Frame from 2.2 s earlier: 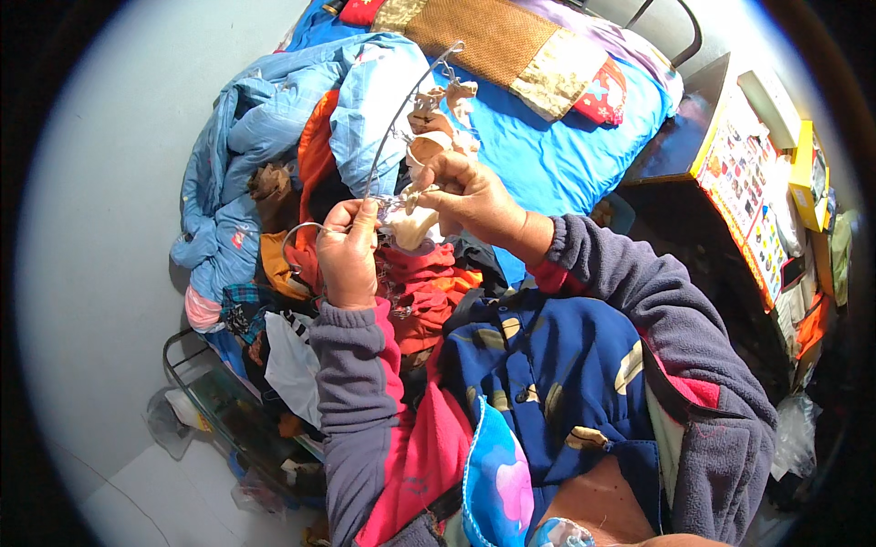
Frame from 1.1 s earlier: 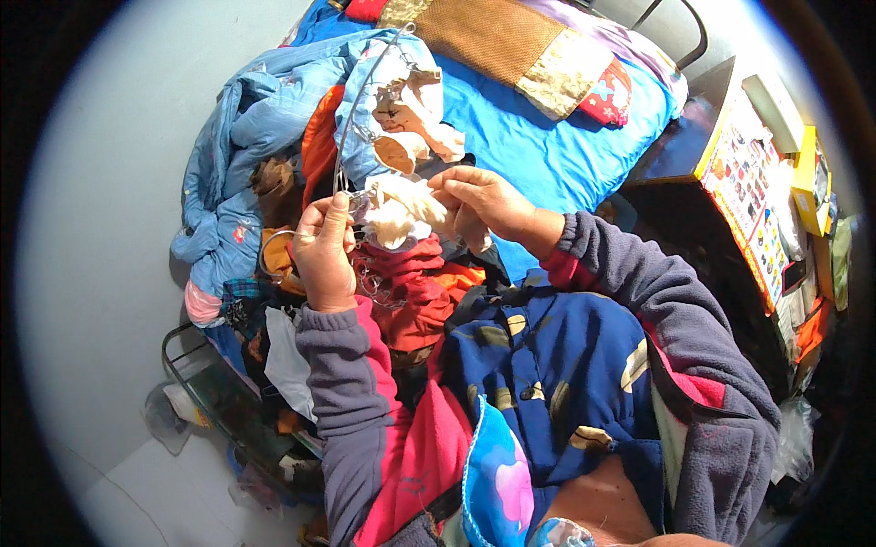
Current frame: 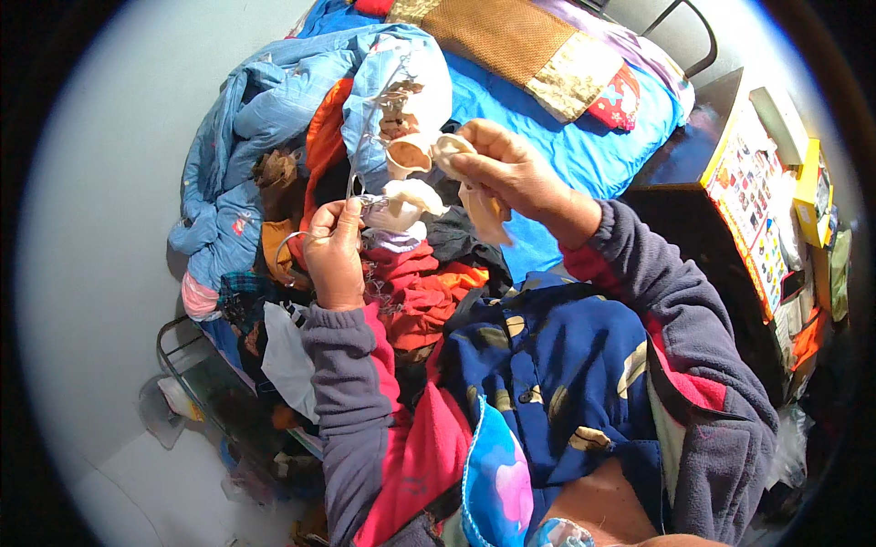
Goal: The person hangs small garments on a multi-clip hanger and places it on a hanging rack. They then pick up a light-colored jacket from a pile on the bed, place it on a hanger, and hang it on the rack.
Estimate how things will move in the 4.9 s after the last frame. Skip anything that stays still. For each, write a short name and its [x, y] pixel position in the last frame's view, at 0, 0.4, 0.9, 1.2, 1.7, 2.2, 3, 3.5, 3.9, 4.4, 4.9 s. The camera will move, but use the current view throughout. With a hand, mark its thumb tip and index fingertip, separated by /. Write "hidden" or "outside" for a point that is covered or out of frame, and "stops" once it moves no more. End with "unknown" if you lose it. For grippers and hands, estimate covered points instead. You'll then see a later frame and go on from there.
metal multi-clip hanger with socks: [356, 205] [382, 195] [396, 191] [414, 186] [433, 174] [422, 176] [413, 170] [418, 176] [394, 174] [406, 176] [414, 181]
beige sheer sock: [476, 198] [455, 213] [451, 203] [459, 225] [469, 187] [452, 190] [472, 181] [458, 169] [447, 168] [459, 151] [453, 198]
left hand: [349, 201]/[355, 205] [376, 189]/[380, 195] [390, 182]/[394, 192] [411, 186]/[414, 192] [450, 190]/[439, 172] [428, 180]/[422, 172] [410, 167]/[422, 174] [413, 174]/[423, 191] [402, 178]/[404, 173] [415, 181]/[418, 170] [433, 187]/[422, 171]
right hand: [456, 157]/[448, 157] [431, 193]/[426, 191] [425, 189]/[439, 189] [435, 200]/[430, 181] [443, 174]/[434, 117] [460, 192]/[454, 176] [474, 177]/[474, 171] [449, 189]/[444, 151] [455, 170]/[450, 155] [465, 146]/[459, 129] [453, 186]/[444, 181]

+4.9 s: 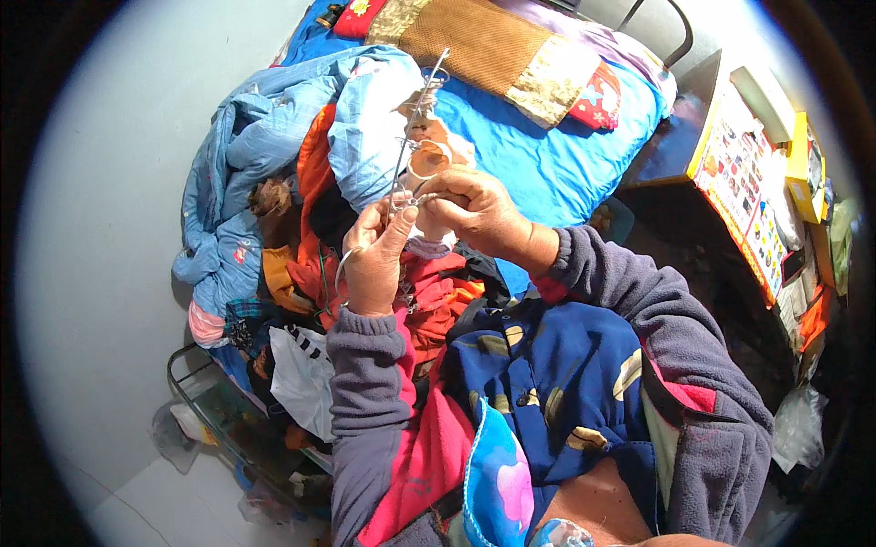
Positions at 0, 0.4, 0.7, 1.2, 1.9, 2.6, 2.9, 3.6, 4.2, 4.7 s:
metal multi-clip hanger with socks: [393, 205] [397, 221] [429, 232] [467, 220] [498, 201] [499, 204] [493, 204] [503, 175] [505, 218] [522, 210]
beige sheer sock: [431, 219] [437, 239] [455, 258] [506, 260] [533, 230] [532, 232] [522, 229] [565, 207] [560, 259] [557, 248]
left hand: [411, 210]/[401, 194] [412, 231]/[409, 224] [428, 239]/[433, 233] [467, 222]/[469, 226] [502, 203]/[500, 208] [501, 205]/[498, 208] [498, 206]/[493, 209] [504, 176]/[502, 180] [504, 218]/[508, 222] [520, 206]/[522, 214]
right hand: [430, 207]/[421, 203] [437, 227]/[429, 219] [472, 251]/[469, 250] [513, 234]/[518, 231] [537, 223]/[542, 210] [539, 216]/[535, 205] [531, 224]/[528, 197] [569, 192]/[563, 188] [576, 263]/[586, 252] [572, 246]/[575, 238]

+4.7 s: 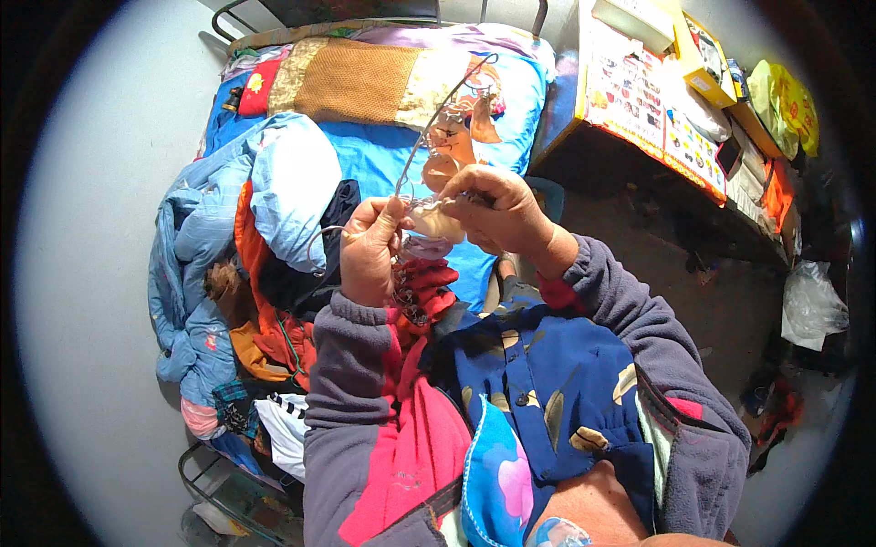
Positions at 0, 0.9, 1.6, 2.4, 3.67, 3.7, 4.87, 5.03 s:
metal multi-clip hanger with socks: [397, 202] [430, 164] [442, 163] [404, 171] outside outside hidden hidden
beige sheer sock: [437, 220] [451, 203] [451, 203] [439, 189] [464, 51] [473, 58] [785, 445] [779, 454]
left hand: [392, 199]/[400, 206] [419, 189]/[425, 198] [423, 191]/[429, 197] [404, 185]/[391, 171] [177, 133]/[183, 132] [185, 128]/[192, 127] [817, 356]/[816, 349] [814, 381]/[813, 375]
right hand: [449, 213]/[449, 205] [460, 198]/[459, 187] [463, 199]/[463, 189] [469, 180]/[457, 167] outside outside [803, 435]/[805, 431] [793, 449]/[795, 446]

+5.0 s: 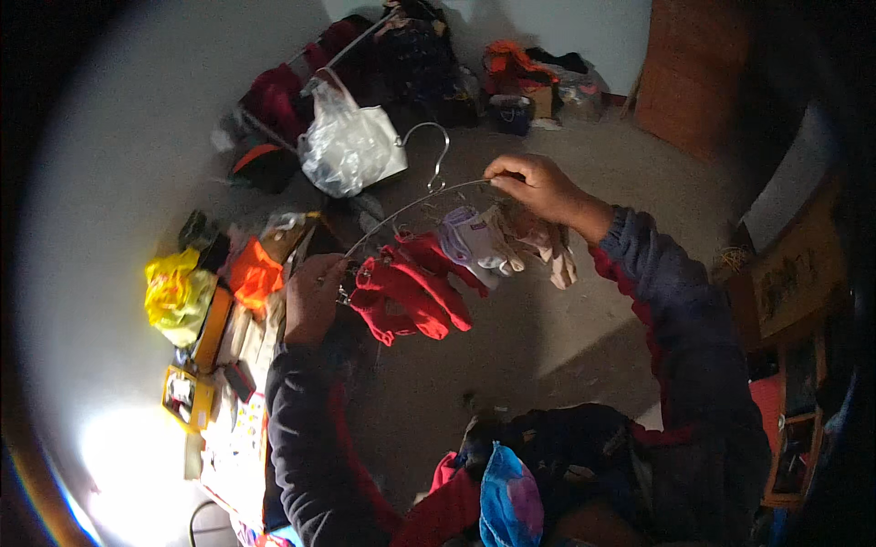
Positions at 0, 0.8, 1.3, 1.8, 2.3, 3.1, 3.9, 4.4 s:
metal multi-clip hanger with socks: [430, 202] [510, 43] [464, 8] outside [411, 6] [409, 3] [454, 15] hidden
beige sheer sock: [512, 235] [494, 69] [488, 38] [450, 24] [435, 31] [431, 32] hidden hidden
left hand: [338, 265]/[339, 261] [474, 68]/[473, 69] [435, 41]/[435, 44] [397, 35]/[396, 37] [390, 43]/[391, 45] [388, 54]/[385, 55] [543, 119]/[539, 123] [583, 187]/[579, 192]
right hand: [493, 183]/[487, 178] [563, 59]/[562, 58] [495, 23]/[494, 24] [438, 11]/[437, 12] [427, 18]/[426, 19] [425, 16]/[423, 16] [514, 97]/[513, 103] [555, 158]/[556, 169]

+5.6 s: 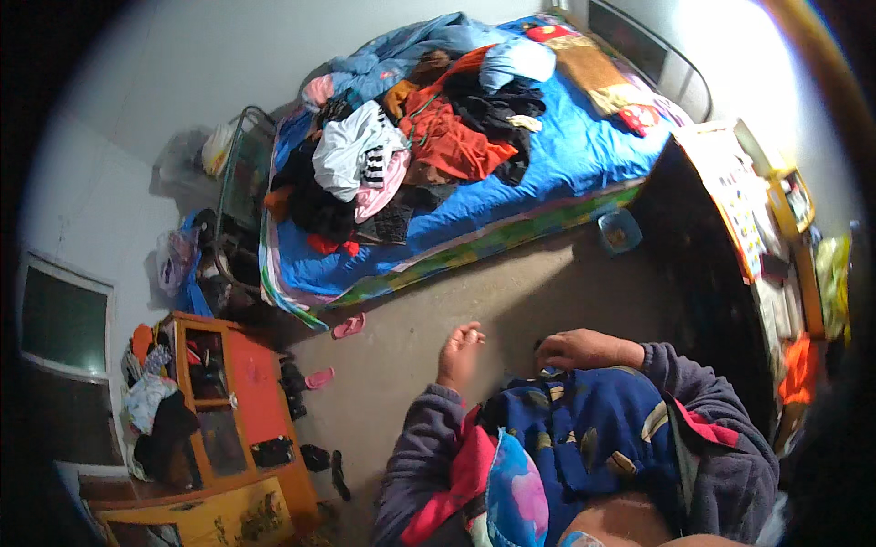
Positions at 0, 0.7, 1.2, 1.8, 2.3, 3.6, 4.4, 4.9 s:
pale blue jacket: [356, 150] [356, 149] [350, 114] [368, 131] [364, 128] [278, 85] [333, 42] [348, 54]
black and white striped garment: [374, 165] [374, 165] [374, 165] [436, 153] [425, 125] [415, 146] stops
pale yellow wire hanger: hidden hidden hidden hidden hidden [557, 43] [433, 125] [458, 131]
left hand: [472, 336]/[477, 330] [343, 179]/[318, 177] [310, 101]/[304, 106] [322, 99]/[320, 109] [314, 101]/[321, 107] [231, 33]/[237, 38] outside outside
right hand: [549, 365]/[539, 359] [432, 178]/[433, 183] [417, 113]/[420, 118] [369, 139]/[366, 142] [347, 126]/[339, 125] [533, 27]/[528, 27] [451, 166]/[454, 169] [435, 154]/[437, 155]

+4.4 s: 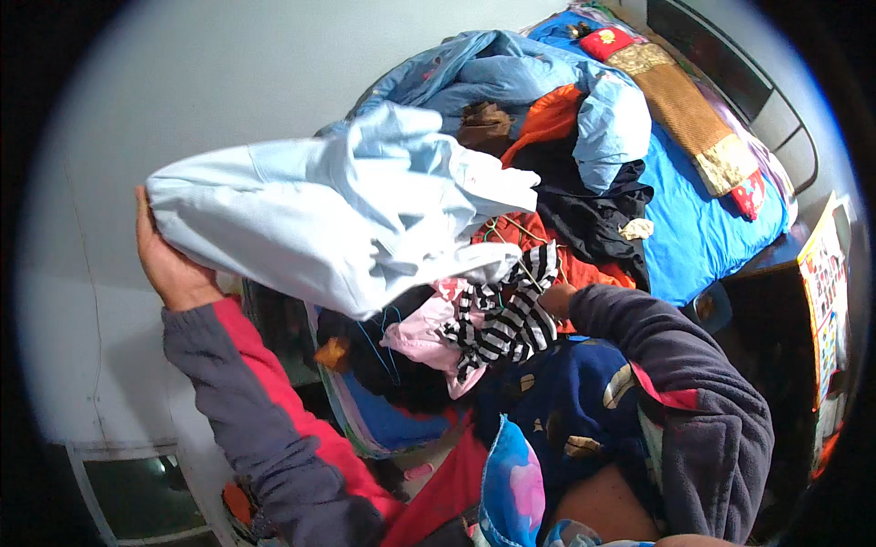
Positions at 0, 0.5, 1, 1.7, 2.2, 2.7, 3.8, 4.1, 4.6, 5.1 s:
pale blue jacket: [342, 212] [394, 234] [424, 209] [548, 271] [584, 246] [593, 239] [637, 201] [592, 197] [652, 223] [656, 254]
pale yellow wire hanger: [517, 253] [562, 278] [578, 310] [578, 310] [578, 310] [578, 310] [578, 310] [578, 310] [578, 310] hidden
left hand: [140, 192]/[163, 176] [217, 141]/[245, 135] [153, 228]/[176, 209] [492, 248]/[486, 232] [588, 251]/[578, 243] [584, 254]/[579, 248] [302, 232]/[315, 238] [362, 227]/[361, 220] [628, 176]/[614, 181] [683, 225]/[687, 210]
right hand: [550, 311]/[552, 310] [533, 309]/[533, 304] [557, 104]/[549, 91] [594, 230]/[590, 217] [621, 258]/[616, 245] [602, 251]/[599, 245] [758, 128]/[755, 123] [730, 91]/[728, 83] [694, 126]/[692, 112] [623, 213]/[618, 207]

